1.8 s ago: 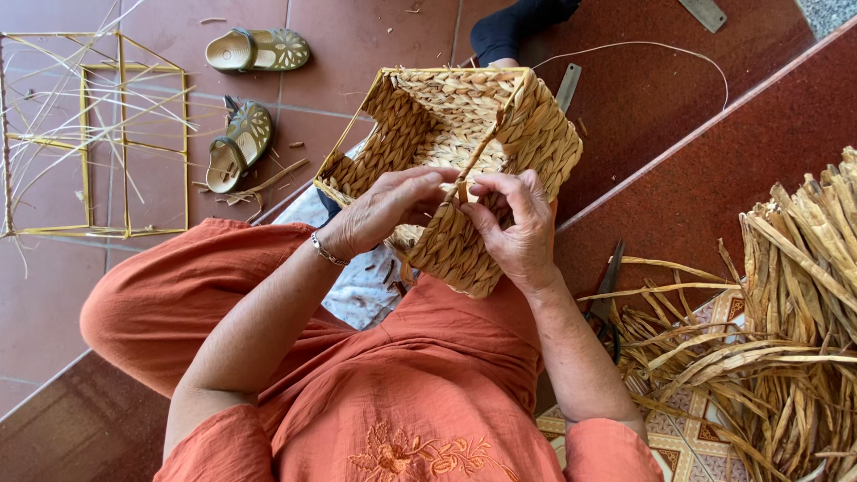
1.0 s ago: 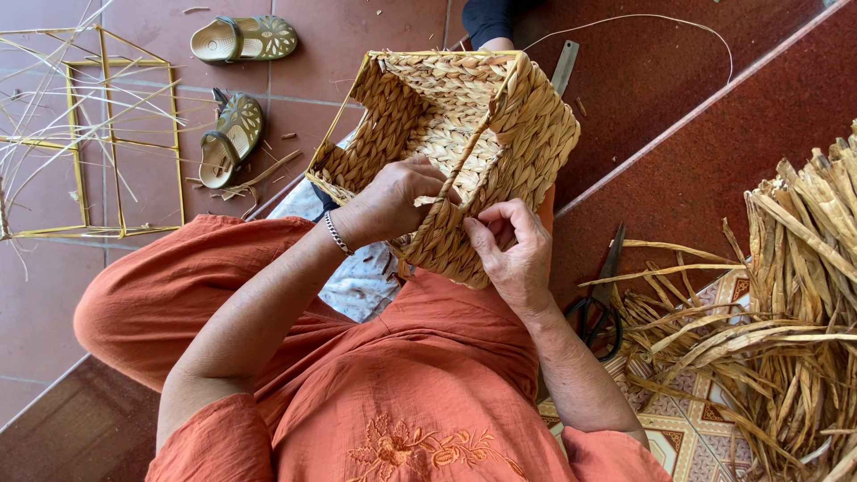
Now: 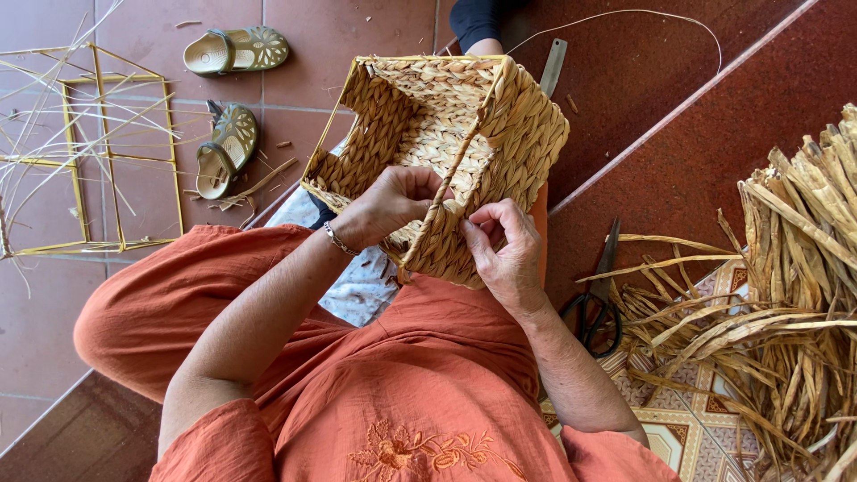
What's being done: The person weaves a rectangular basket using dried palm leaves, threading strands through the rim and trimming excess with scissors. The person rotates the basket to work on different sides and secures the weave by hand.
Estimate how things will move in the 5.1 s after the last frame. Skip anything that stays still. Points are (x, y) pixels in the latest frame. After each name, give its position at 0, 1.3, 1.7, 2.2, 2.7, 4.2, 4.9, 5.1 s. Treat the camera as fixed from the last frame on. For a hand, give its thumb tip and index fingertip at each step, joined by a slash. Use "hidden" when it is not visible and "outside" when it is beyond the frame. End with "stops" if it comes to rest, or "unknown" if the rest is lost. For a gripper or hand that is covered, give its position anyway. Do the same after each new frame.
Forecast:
left hand: (448, 206)/(451, 200) (446, 243)/(451, 205) (451, 239)/(432, 216) (450, 229)/(433, 221) (433, 252)/(422, 240) (426, 235)/(437, 229) (421, 224)/(426, 219) (422, 204)/(431, 183)
right hand: (463, 225)/(475, 223) (470, 250)/(474, 249) (465, 240)/(471, 246) (466, 248)/(468, 251) (459, 251)/(457, 237) (451, 240)/(463, 235) (515, 202)/(523, 201) (548, 188)/(582, 159)

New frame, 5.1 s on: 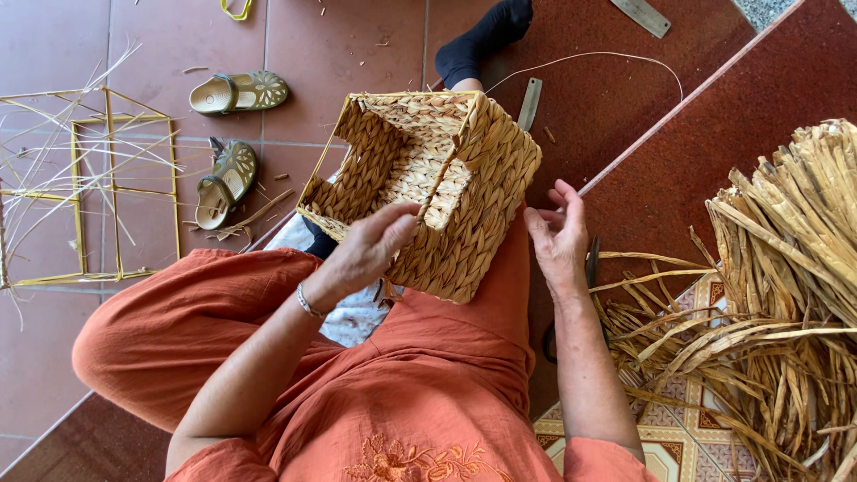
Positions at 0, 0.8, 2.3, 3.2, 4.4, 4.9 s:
woven rectangular basket: (423, 187) (390, 186) (319, 206) (315, 182) (360, 174) (383, 184)
left hand: (411, 225)/(420, 206) (322, 196)/(342, 174) (304, 169)/(321, 172) (141, 173)/(190, 163) (202, 114)/(270, 128) (311, 157)/(292, 145)
right hand: (529, 209)/(560, 183) (472, 217)/(498, 163) (414, 301)/(423, 249) (445, 169)/(454, 141) (459, 93)/(473, 86) (463, 126)/(473, 112)

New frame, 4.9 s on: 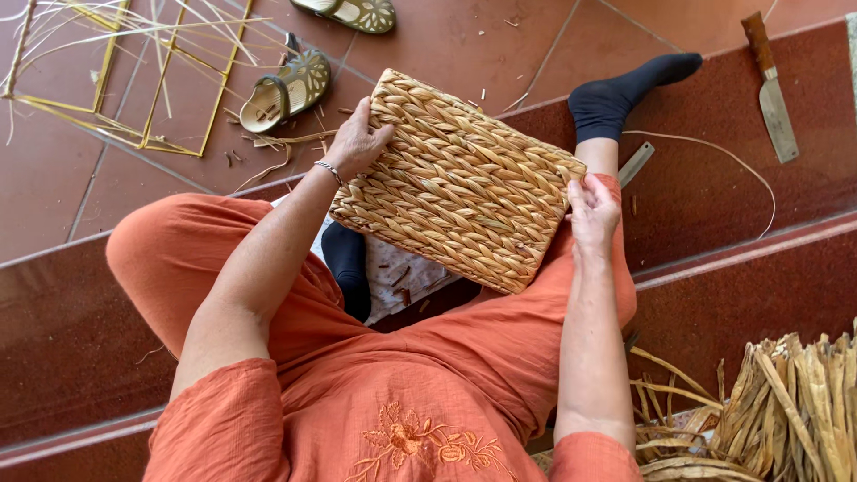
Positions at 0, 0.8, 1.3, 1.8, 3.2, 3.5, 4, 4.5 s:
woven rectangular basket: (458, 181) (434, 173) (448, 178) (453, 180) (453, 181) (452, 180) (455, 183) (446, 188)
black-handled scissors: hidden (573, 387) (607, 412) (549, 234) (532, 222) (533, 223) (675, 308) (636, 372)
left hand: (400, 120)/(382, 94) (463, 147)/(459, 149) (468, 146)/(467, 145) (463, 156)/(472, 148) (470, 155)/(469, 152) (466, 144)/(465, 145) (386, 65)/(394, 25) (536, 156)/(507, 141)
right hand: (568, 166)/(582, 154) (568, 402)/(585, 410) (594, 422)/(597, 415) (535, 259)/(561, 219) (511, 243)/(538, 202) (517, 247)/(541, 208) (646, 305)/(672, 301) (606, 382)/(646, 377)

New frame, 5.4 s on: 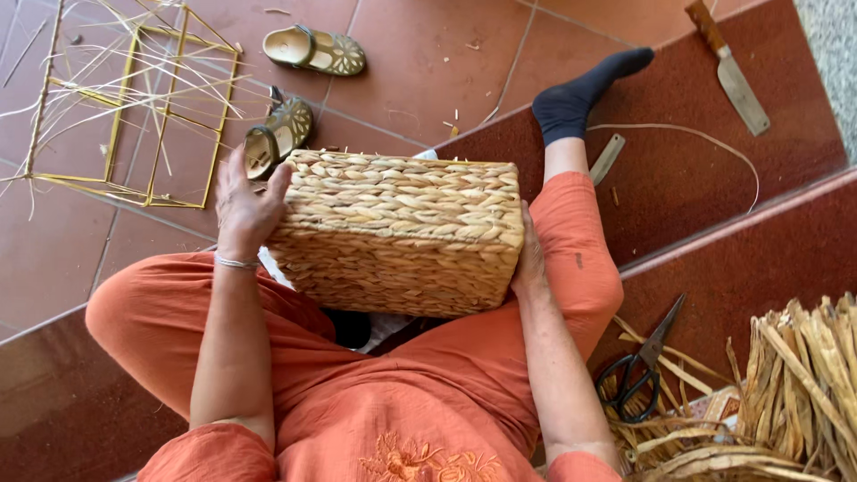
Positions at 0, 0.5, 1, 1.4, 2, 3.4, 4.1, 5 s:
woven rectangular basket: (398, 233) (413, 193) (492, 242) (486, 241) (483, 255) (490, 243) (446, 235) (484, 246)
black-handled scissors: (644, 361) (644, 361) (644, 361) (644, 361) (644, 361) (644, 361) (644, 361) (662, 398)
left hand: (294, 166)/(263, 145) (295, 181)/(262, 123) (382, 167)/(408, 164) (428, 271)/(438, 251) (456, 283)/(448, 283) (423, 301)/(432, 260) (363, 226)/(383, 205) (560, 358)/(582, 351)
right hand: (527, 199)/(497, 195) (534, 278)/(582, 191) (398, 309)/(430, 259) (401, 329)/(432, 296) (561, 292)/(617, 261) (569, 262)/(619, 227) (566, 284)/(576, 261) (638, 407)/(651, 423)

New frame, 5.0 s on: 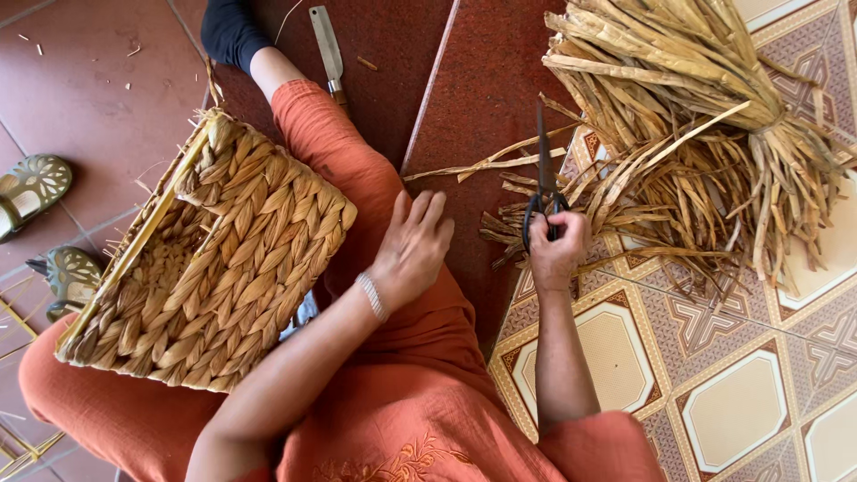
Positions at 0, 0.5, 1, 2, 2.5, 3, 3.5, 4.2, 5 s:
woven rectangular basket: (208, 261) (208, 261) (208, 261) (208, 261) (208, 261) (208, 261) (249, 242) (250, 239) (262, 240)
black-handled scissors: (545, 187) (551, 221) stops
single dried palm leaf strand: (482, 166) (498, 169) (408, 208) (395, 190) (381, 201) (296, 312) (274, 210) (259, 209) (279, 192)
left hand: (437, 243)/(446, 221) (453, 206)/(459, 200) (374, 311)/(374, 269) (367, 293)/(387, 297) (352, 310)/(356, 304) (306, 314)/(288, 283) (261, 188)/(227, 151) (279, 194)/(291, 186) (295, 182)/(306, 169)
right hand: (540, 208)/(554, 213) (511, 209)/(502, 205) (426, 175)/(415, 169) (437, 96)/(426, 103) (443, 85)/(434, 79) (315, 318)/(293, 283) (323, 199)/(313, 188) (316, 200)/(277, 189) (331, 190)/(306, 178)

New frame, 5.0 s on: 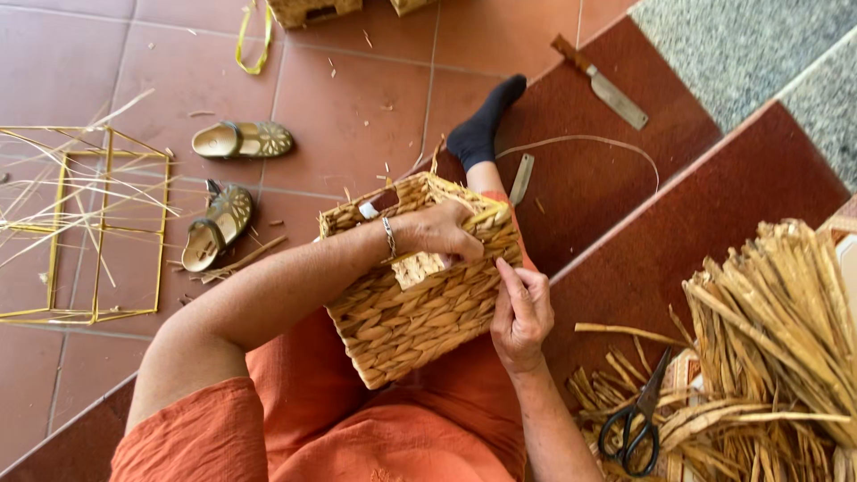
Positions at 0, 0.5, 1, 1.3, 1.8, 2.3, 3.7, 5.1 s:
single dried palm leaf strand: (498, 264) (486, 268) (478, 261) (486, 260) (488, 251) (489, 258) (502, 299) (496, 263)
left hand: (476, 256)/(482, 251) (468, 260)/(476, 256) (456, 224)/(471, 242) (465, 253)/(480, 247) (483, 247)/(498, 242) (479, 256)/(493, 251) (451, 255)/(459, 258) (461, 241)/(474, 243)
right hand: (505, 279)/(502, 262) (495, 286)/(482, 258) (487, 283)/(482, 254) (493, 270)/(490, 257) (493, 270)/(489, 252) (494, 262)/(499, 259) (533, 358)/(526, 337) (489, 318)/(494, 313)

